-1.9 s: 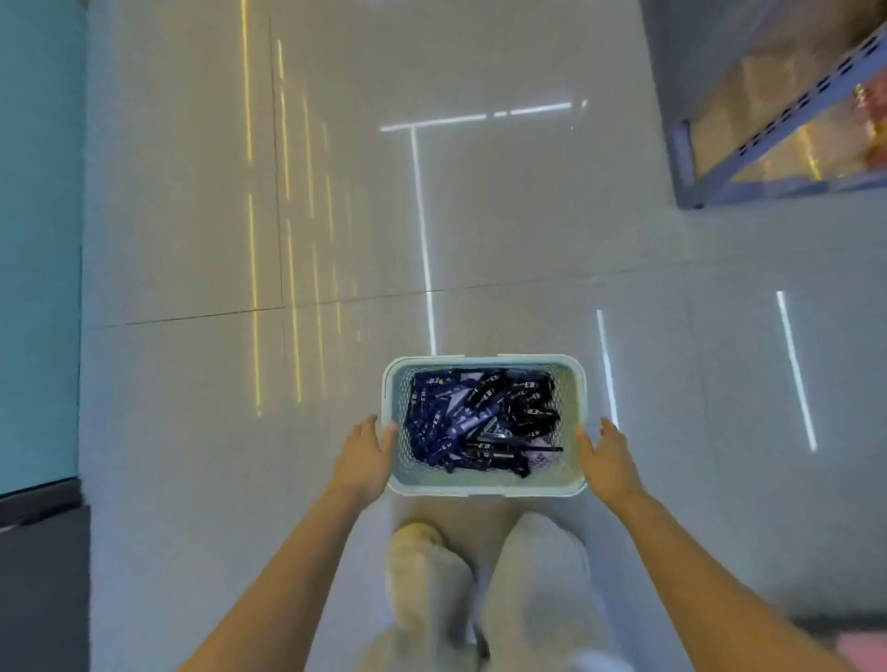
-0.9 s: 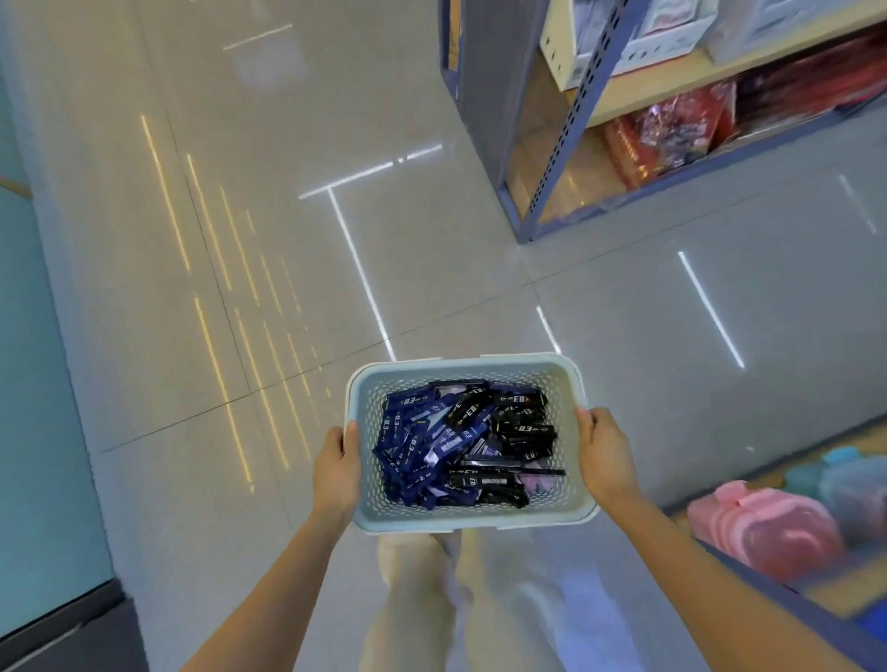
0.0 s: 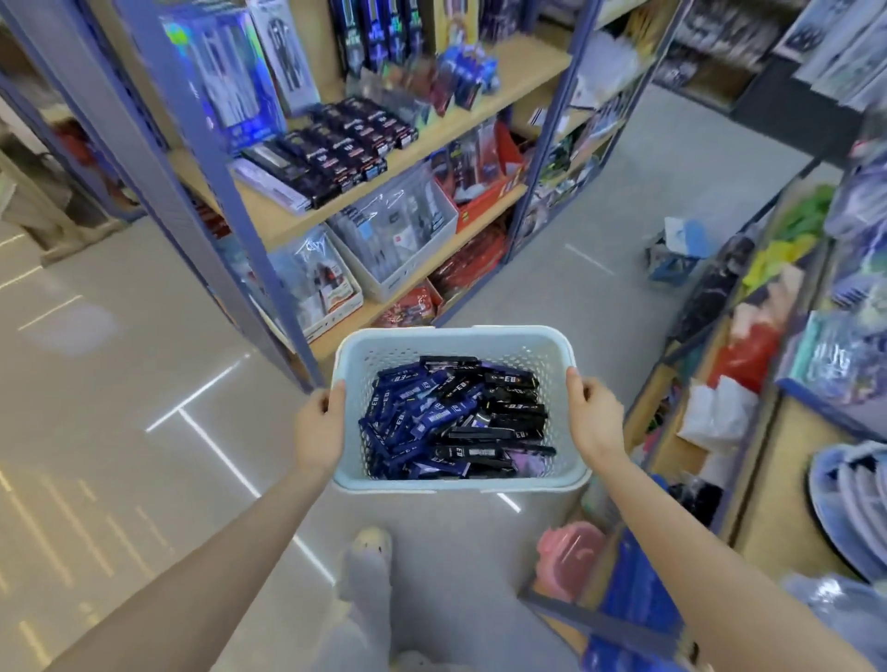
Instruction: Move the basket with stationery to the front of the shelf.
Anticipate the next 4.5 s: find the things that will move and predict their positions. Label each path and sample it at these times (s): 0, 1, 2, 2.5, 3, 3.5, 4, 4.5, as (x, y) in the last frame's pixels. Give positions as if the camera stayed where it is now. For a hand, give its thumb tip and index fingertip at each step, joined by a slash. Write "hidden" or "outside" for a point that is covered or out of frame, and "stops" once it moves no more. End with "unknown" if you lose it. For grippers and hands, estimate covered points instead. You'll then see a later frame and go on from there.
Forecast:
light blue plastic basket: (459, 410) (620, 236) (714, 113) (742, 72) (746, 35) (718, 33) (701, 49) (694, 82)
left hand: (338, 378)/(350, 402) (547, 188)/(538, 210) (662, 82)/(655, 96) (695, 46)/(687, 61) (701, 19)/(697, 25) (676, 26)/(675, 37) (662, 42)/(660, 63) (662, 91)/(662, 108)
right hand: (573, 368)/(578, 405) (722, 241)/(712, 261) (791, 118)/(782, 134) (808, 72)/(803, 83) (801, 33)/(798, 45) (759, 15)/(751, 39) (729, 23)/(726, 49) (707, 57)/(710, 69)

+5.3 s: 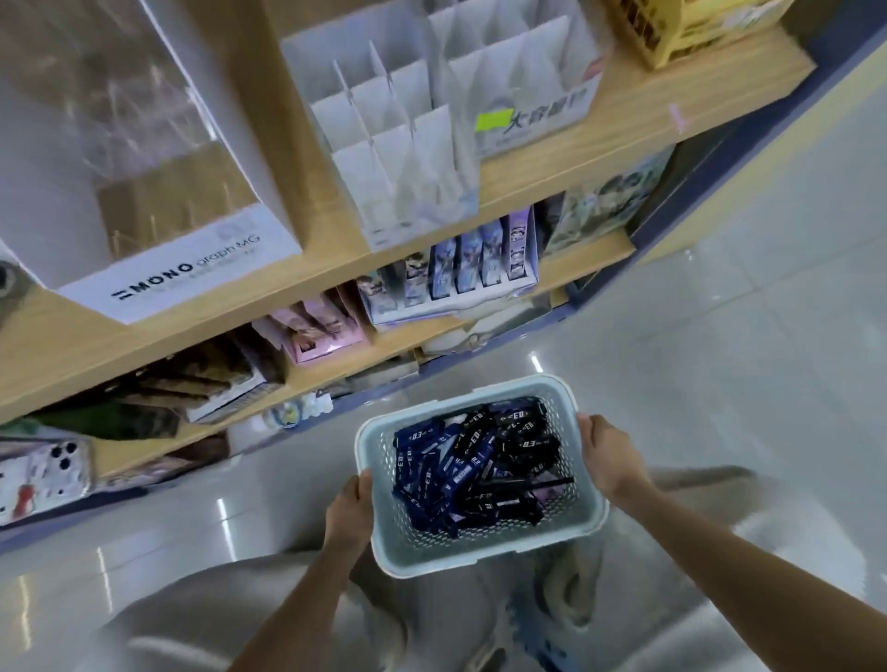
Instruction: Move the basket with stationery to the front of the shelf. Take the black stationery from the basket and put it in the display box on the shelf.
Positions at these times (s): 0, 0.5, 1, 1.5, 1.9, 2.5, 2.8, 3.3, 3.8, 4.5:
light blue plastic basket: (480, 475) (460, 460) stops
bunch of black pencil lead cases: hidden hidden hidden hidden (413, 444) (442, 507) (430, 476) (404, 495) (397, 495) (430, 483)
left hand: (365, 468)/(380, 493) (371, 466)/(380, 488) (438, 435)/(430, 417) (452, 417)/(446, 408) (411, 454)/(412, 453) (440, 480)/(458, 483) (436, 482)/(441, 488) (409, 491)/(413, 495) (406, 489)/(409, 499) (443, 478)/(446, 461)
right hand: (579, 409)/(575, 433) (537, 401)/(539, 420) (501, 429)/(492, 401) (490, 431)/(487, 406) (491, 427)/(489, 413) (437, 473)/(444, 473) (457, 456)/(451, 445) (478, 477)/(485, 443) (471, 439)/(475, 445) (445, 432)/(427, 446)

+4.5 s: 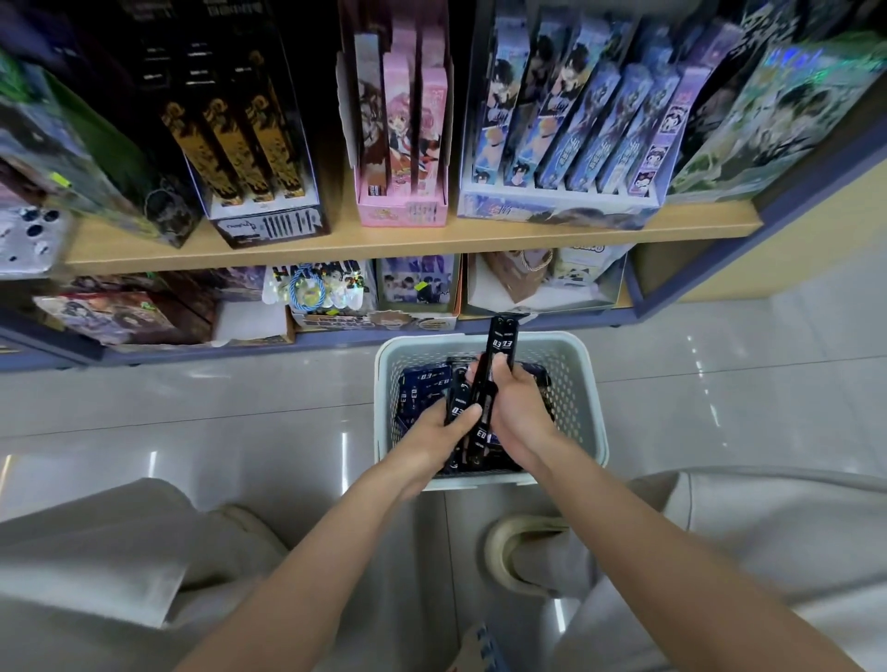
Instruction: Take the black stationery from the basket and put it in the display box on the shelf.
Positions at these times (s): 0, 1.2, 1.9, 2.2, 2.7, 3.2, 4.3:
bunch of black pencil lead cases: (459, 409) (411, 380) (289, 270) (96, 119) outside outside outside
black pencil lead case: (500, 349) (482, 318) (365, 273) (286, 128) outside outside outside
black pencil lead case: hidden hidden (343, 321) (141, 157) outside outside outside
black pencil lead case: hidden hidden (314, 236) (110, 63) outside outside outside
left hand: (480, 402)/(482, 393) (447, 399)/(427, 403) (344, 266)/(328, 281) (176, 119)/(107, 154) outside outside outside
right hand: (495, 354)/(469, 362) (459, 330)/(434, 335) (353, 289)/(343, 273) (262, 158)/(256, 138) outside outside outside

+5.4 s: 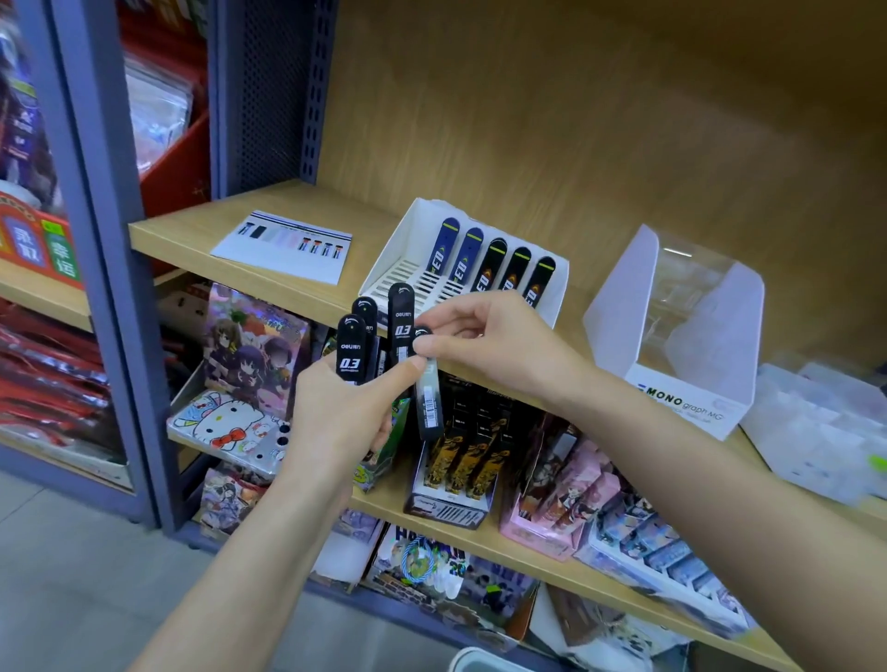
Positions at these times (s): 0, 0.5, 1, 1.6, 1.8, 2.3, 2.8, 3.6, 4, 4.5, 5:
bunch of black pencil lead cases: (376, 353) (378, 349) (380, 352) (387, 357) (393, 359) (393, 362) (395, 370) (387, 375) (389, 375) (378, 381) (384, 383)
black pencil lead case: (427, 384) (461, 332) (527, 274) (521, 275) stops
black pencil lead case: (401, 330) (400, 332) (399, 338) (413, 340) (426, 343) (435, 348) (443, 364) (567, 280) (555, 284) (544, 291) (544, 291)
black pencil lead case: hidden hidden hidden hidden hidden hidden hidden hidden hidden (425, 367) (456, 356)
left hand: (419, 356)/(402, 366) (423, 349)/(421, 375) (420, 359)/(424, 375) (429, 361)/(433, 386) (429, 357)/(433, 388) (430, 360)/(433, 389) (441, 375)/(431, 368) (434, 366)/(408, 370) (421, 371)/(411, 384) (421, 368)/(421, 392) (432, 355)/(445, 392)
right hand: (408, 344)/(408, 330) (482, 284)/(453, 284) (545, 247)/(543, 246) (537, 247)/(525, 252) (527, 261)/(528, 252) (523, 253)/(519, 250) (439, 314)/(444, 354) (574, 259)/(574, 253) (559, 263)/(556, 258) (547, 258)/(543, 242) (488, 319)/(474, 321)

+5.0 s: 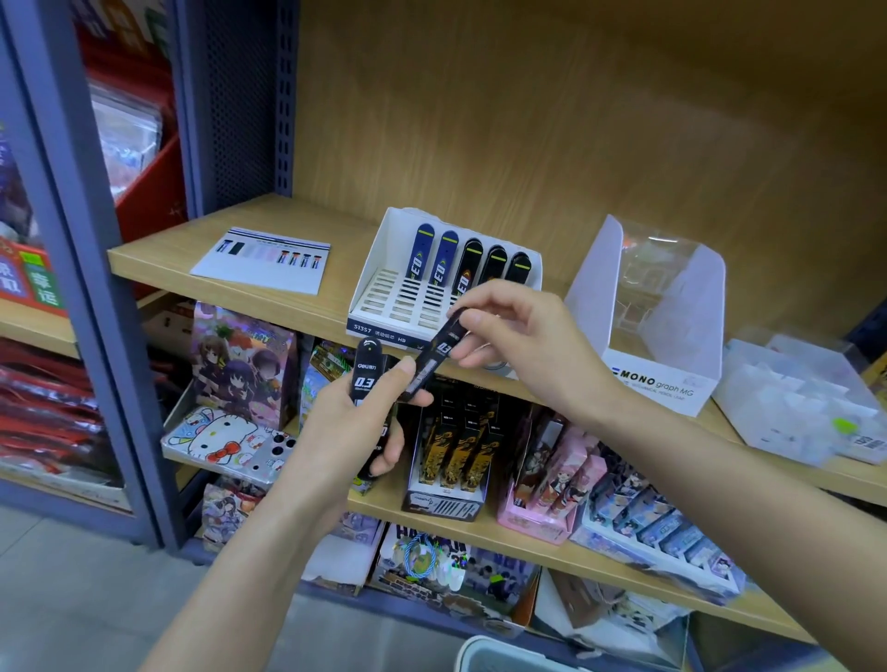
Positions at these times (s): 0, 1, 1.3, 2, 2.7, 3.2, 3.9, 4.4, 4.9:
bunch of black pencil lead cases: (367, 385) (369, 391) (370, 383) (369, 389) (347, 379) (379, 378) (380, 375) (388, 376) (399, 374)
black pencil lead case: (434, 355) (491, 262) (474, 272) stops
black pencil lead case: hidden hidden (379, 399) (383, 396) (437, 367) (443, 392) (503, 280) (495, 282) (496, 282)
left hand: (411, 355)/(426, 390) (385, 386)/(365, 412) (385, 365)/(383, 378) (386, 351)/(400, 361) (403, 363)/(405, 388) (423, 372)/(417, 374) (386, 368)/(379, 382) (397, 371)/(390, 386) (410, 368)/(396, 385)
right hand: (461, 316)/(447, 320) (498, 232)/(497, 223) (483, 244)/(476, 237) (475, 250)/(470, 239) (467, 363)/(450, 343) (441, 390)/(440, 406) (501, 265)/(499, 262) (498, 267)/(496, 252) (482, 278)/(473, 290)

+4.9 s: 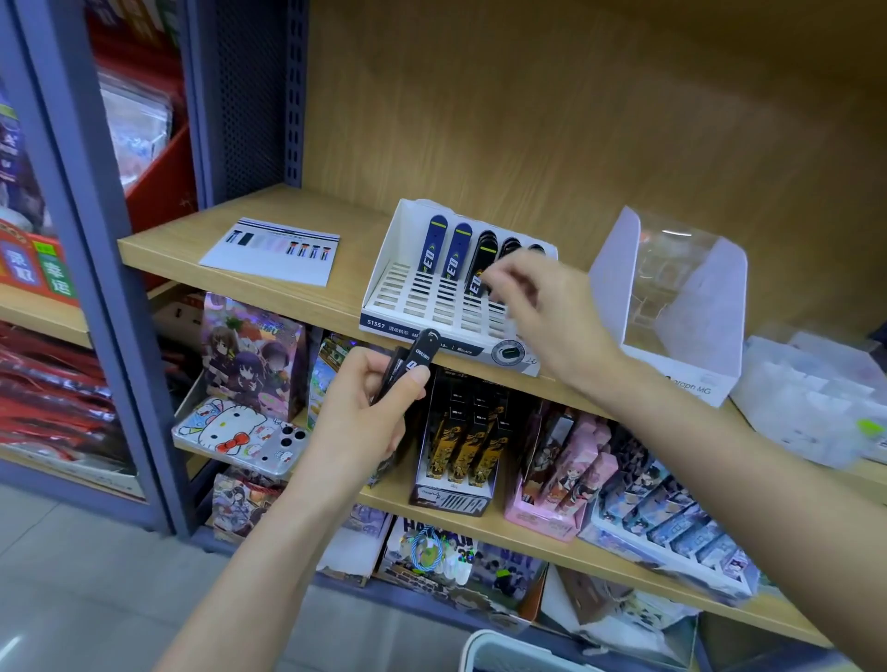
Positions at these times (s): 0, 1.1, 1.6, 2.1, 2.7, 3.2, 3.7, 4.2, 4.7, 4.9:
black pencil lead case: (417, 360) (545, 275) (535, 281) (536, 293) stops
black pencil lead case: hidden (409, 365) (410, 358) (412, 382) (462, 387) (507, 426) (497, 269) (483, 272) stops
left hand: (418, 362)/(404, 378) (404, 358)/(414, 374) (406, 346)/(411, 361) (401, 373)/(406, 368) (448, 381)/(442, 374) (474, 415)/(501, 378) (444, 343)/(446, 315) (435, 351)/(439, 323) (444, 333)/(448, 307) (446, 336)/(451, 304)
right hand: (493, 271)/(483, 283) (561, 254)/(550, 242) (546, 262)/(538, 252) (544, 262)/(537, 246) (478, 391)/(482, 365) (492, 440)/(513, 441) (516, 248)/(505, 247) (491, 256)/(491, 246) (490, 244)/(486, 246) (481, 249)/(476, 249)

